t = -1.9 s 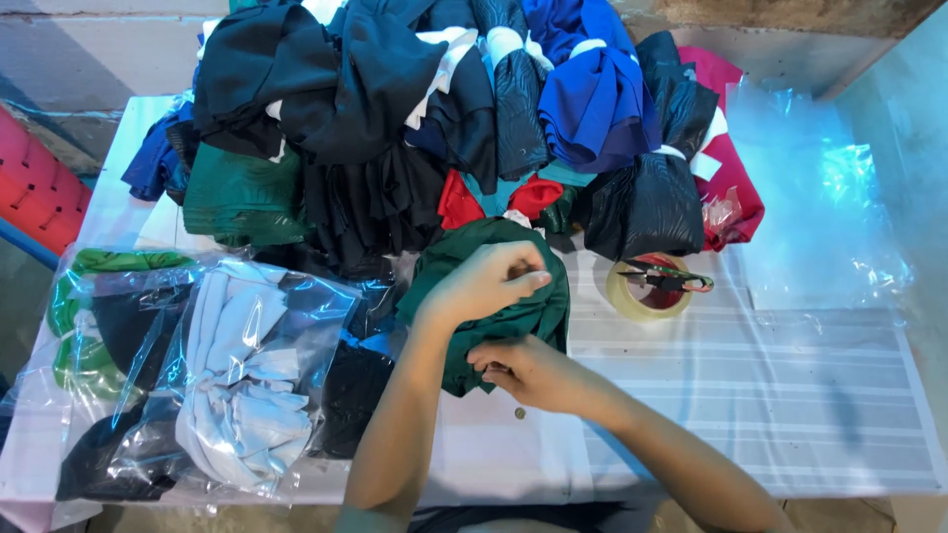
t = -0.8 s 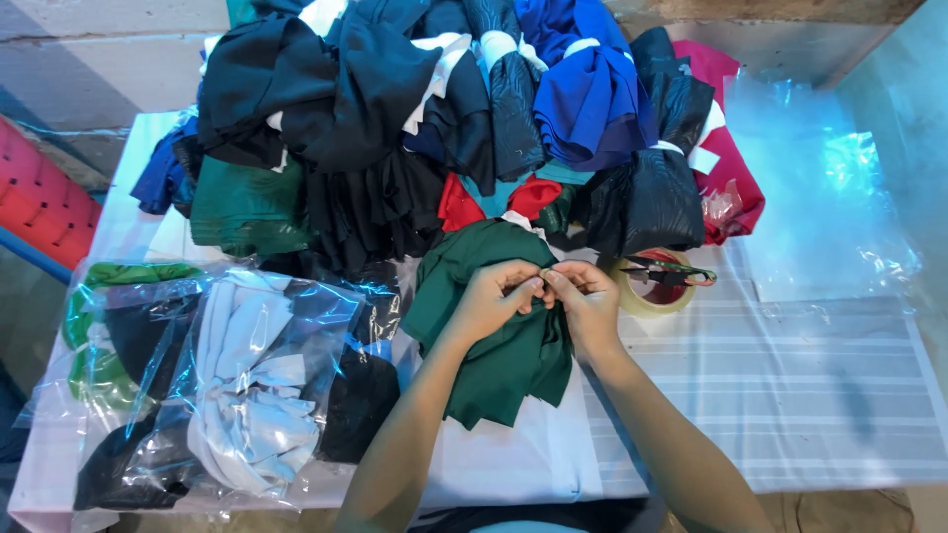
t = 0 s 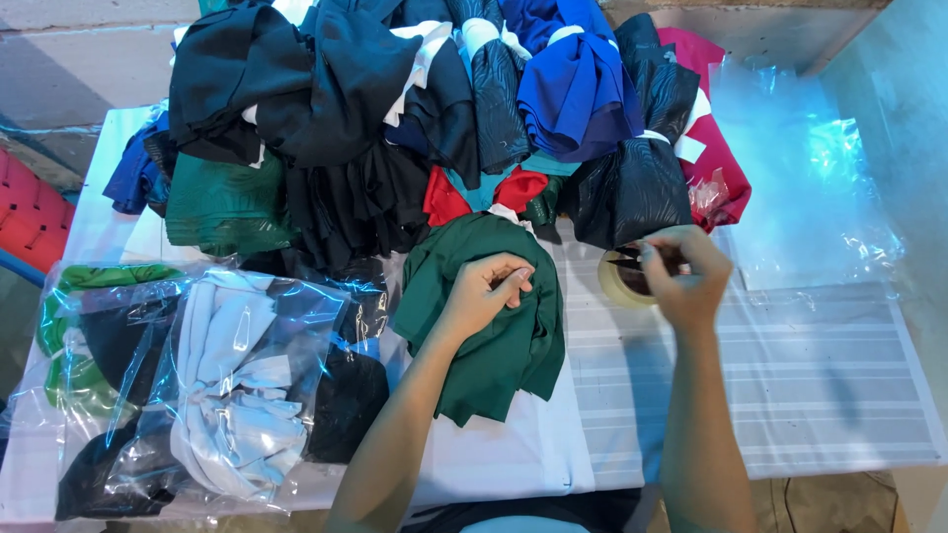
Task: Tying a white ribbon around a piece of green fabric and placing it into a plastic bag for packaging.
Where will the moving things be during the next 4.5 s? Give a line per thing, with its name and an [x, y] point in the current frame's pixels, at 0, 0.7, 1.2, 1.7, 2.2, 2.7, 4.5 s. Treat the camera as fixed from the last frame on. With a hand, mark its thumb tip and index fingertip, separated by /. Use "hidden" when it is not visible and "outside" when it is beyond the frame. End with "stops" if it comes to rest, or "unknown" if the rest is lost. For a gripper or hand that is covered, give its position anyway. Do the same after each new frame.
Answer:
clear plastic bag: hidden hidden hidden [795, 188] [806, 187] [812, 182] [641, 246]
left hand: [523, 269]/[533, 272] [522, 272]/[532, 276] [593, 292]/[602, 297] [731, 334]/[723, 344] [692, 334]/[701, 337] [694, 326]/[700, 327] [490, 227]/[499, 230]
right hand: [644, 240]/[645, 238] [688, 252]/[675, 247] [632, 254]/[623, 253] [712, 258]/[733, 243] [728, 257]/[741, 251] [790, 214]/[777, 224] [746, 150]/[732, 148]

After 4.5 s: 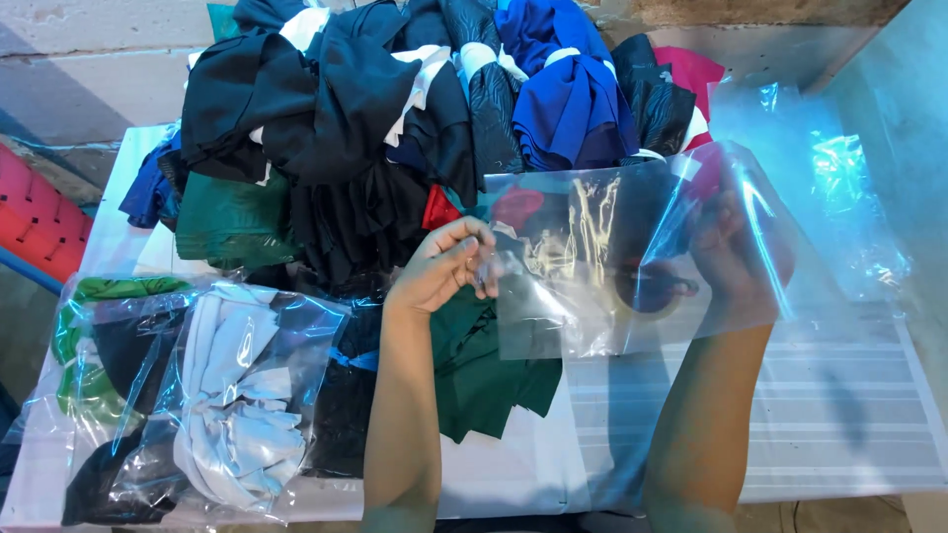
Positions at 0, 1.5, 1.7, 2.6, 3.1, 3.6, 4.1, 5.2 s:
clear plastic bag: [630, 264] [615, 263] [518, 285] [508, 286] [513, 301] [514, 328] [518, 328] [519, 336]
left hand: [481, 245]/[490, 247] [484, 229]/[483, 242] [439, 214]/[430, 236] [482, 211]/[463, 246] [541, 274]/[513, 234] [502, 283]/[503, 265] [488, 269]/[497, 267] [461, 256]/[472, 255]
right hand: [735, 169]/[720, 168] [745, 179]/[717, 173] [707, 191]/[715, 175] [530, 275]/[521, 279] [534, 246]/[523, 248] [517, 256]/[510, 268] [512, 261]/[508, 275] [741, 212]/[738, 214]

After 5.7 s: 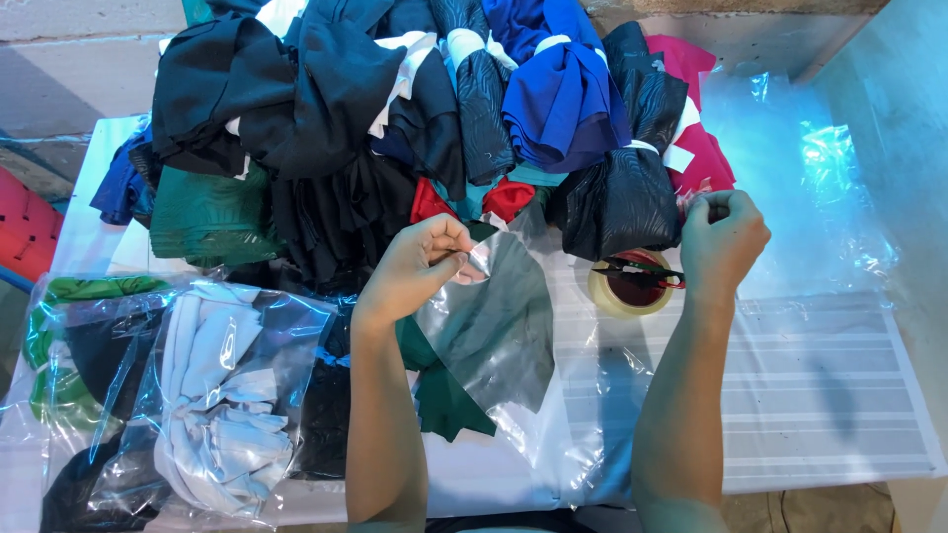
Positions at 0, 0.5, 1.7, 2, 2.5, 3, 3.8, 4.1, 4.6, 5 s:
clear plastic bag: [511, 333] [514, 337] [518, 330] [520, 330] [572, 326] [608, 333] [517, 245] [508, 251] [504, 254] [464, 276]
left hand: [458, 259]/[474, 249] [460, 263]/[475, 253] [492, 274]/[483, 249] [511, 271]/[498, 250] [465, 237]/[483, 213] [495, 318]/[494, 314] [354, 194]/[357, 195] [333, 192]/[353, 219] [356, 187]/[341, 197] [559, 271]/[563, 251]
right hand: [704, 205]/[705, 200] [689, 202]/[691, 196] [576, 233]/[568, 251] [532, 252]/[531, 269] [615, 259]/[609, 269] [736, 232]/[733, 206] [651, 204]/[646, 205] [648, 209]/[641, 212] [613, 218]/[611, 218] [584, 227]/[575, 233]

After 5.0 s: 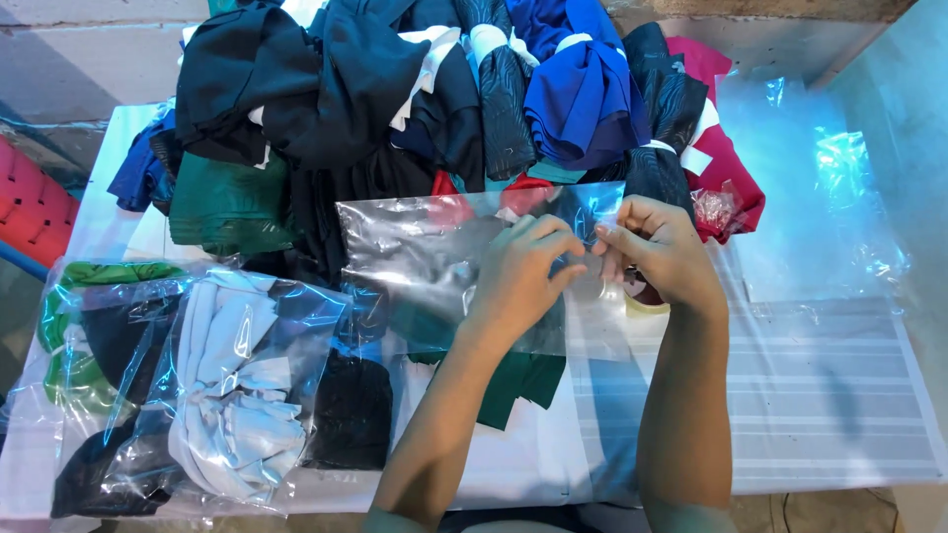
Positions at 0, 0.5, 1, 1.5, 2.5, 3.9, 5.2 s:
clear plastic bag: [481, 271] [476, 270] [482, 269] [499, 229] [556, 226] [544, 309] [543, 300]
left hand: [577, 268]/[582, 248] [564, 250]/[561, 241] [573, 246]/[570, 241] [637, 295]/[635, 285] [528, 218]/[470, 177] [452, 210]/[469, 223] [481, 207]/[482, 208]
right hand: [603, 224]/[593, 230] [592, 231]/[584, 234] [624, 244]/[608, 233] [540, 272]/[530, 246] [642, 204]/[535, 159] [484, 335]/[468, 221] [515, 237]/[480, 206]

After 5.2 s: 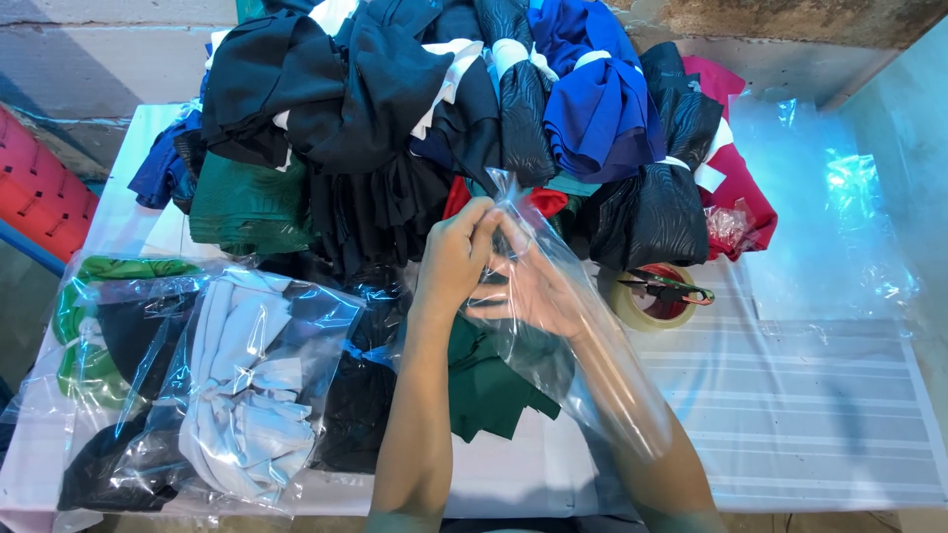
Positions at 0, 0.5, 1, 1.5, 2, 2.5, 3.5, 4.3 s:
clear plastic bag: [555, 308] [539, 277] [556, 229] [541, 225] [547, 227] [450, 248] [546, 184] [502, 264]
left hand: [498, 214]/[499, 215] [425, 198]/[443, 213] [402, 195]/[405, 214] [385, 191]/[388, 226] [431, 189]/[402, 167] [587, 269]/[585, 212] [392, 187]/[390, 215] [601, 310]/[613, 233]
right hand: [530, 245]/[496, 214] [553, 245]/[492, 227] [704, 237]/[667, 234] [680, 223]/[666, 240] [672, 220]/[652, 216] [586, 246]/[567, 236] [686, 220]/[677, 211] [627, 274]/[612, 269]

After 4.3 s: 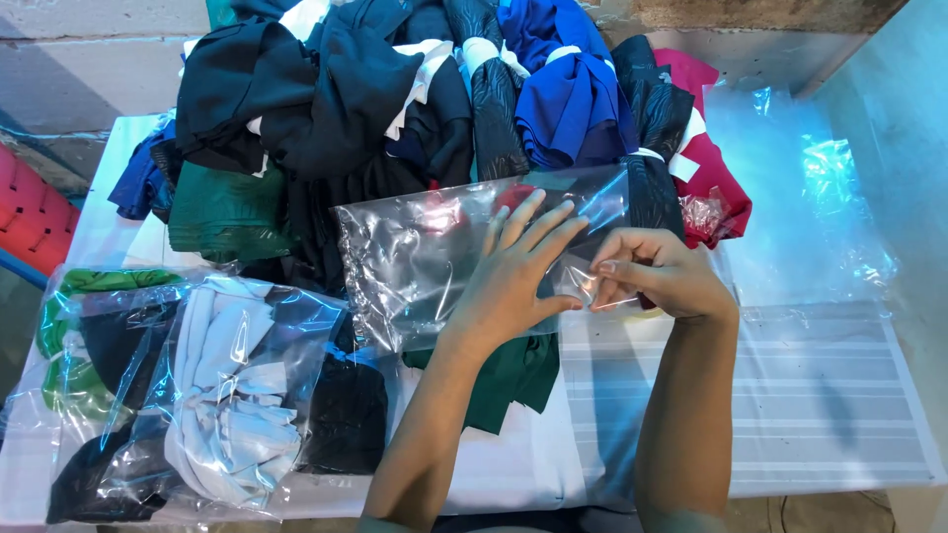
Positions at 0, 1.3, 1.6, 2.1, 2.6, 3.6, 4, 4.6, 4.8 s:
green fabric bundle tied with white ribbon: [486, 338] [486, 338] [486, 338] [486, 338] [486, 338] [489, 337] [494, 344] [561, 344] [535, 360]
clear plastic bag: [481, 259] [462, 281] [456, 288] [445, 289] [443, 285] [376, 251] [369, 246] [391, 259] [397, 260]
left hand: [580, 300]/[588, 224] [543, 300]/[538, 265] [536, 291]/[530, 257] [519, 275]/[506, 239] [494, 262]/[488, 237] [364, 248]/[404, 219] [364, 247]/[402, 225] [405, 245]/[414, 245] [407, 246]/[419, 242]
right hand: [604, 263]/[590, 259] [548, 301]/[511, 283] [604, 248]/[525, 285] [532, 289]/[516, 282] [582, 254]/[554, 265] [521, 289]/[541, 285] [538, 304]/[561, 283] [542, 255]/[531, 243] [535, 294]/[532, 249]

